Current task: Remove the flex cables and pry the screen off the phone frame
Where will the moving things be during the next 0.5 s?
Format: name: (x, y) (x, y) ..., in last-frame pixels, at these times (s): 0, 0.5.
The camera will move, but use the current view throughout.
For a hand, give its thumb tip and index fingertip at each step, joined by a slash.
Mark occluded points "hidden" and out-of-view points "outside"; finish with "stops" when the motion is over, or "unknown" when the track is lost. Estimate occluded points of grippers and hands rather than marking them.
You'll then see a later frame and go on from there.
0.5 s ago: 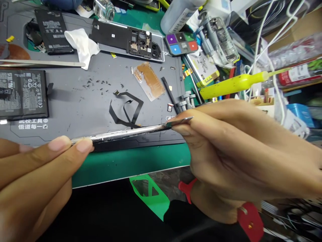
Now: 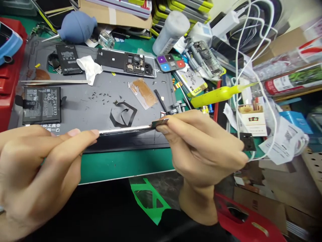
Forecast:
thin metal pry blade: (159, 123) (162, 117)
right hand: (160, 125)/(157, 127) (164, 124)/(165, 122)

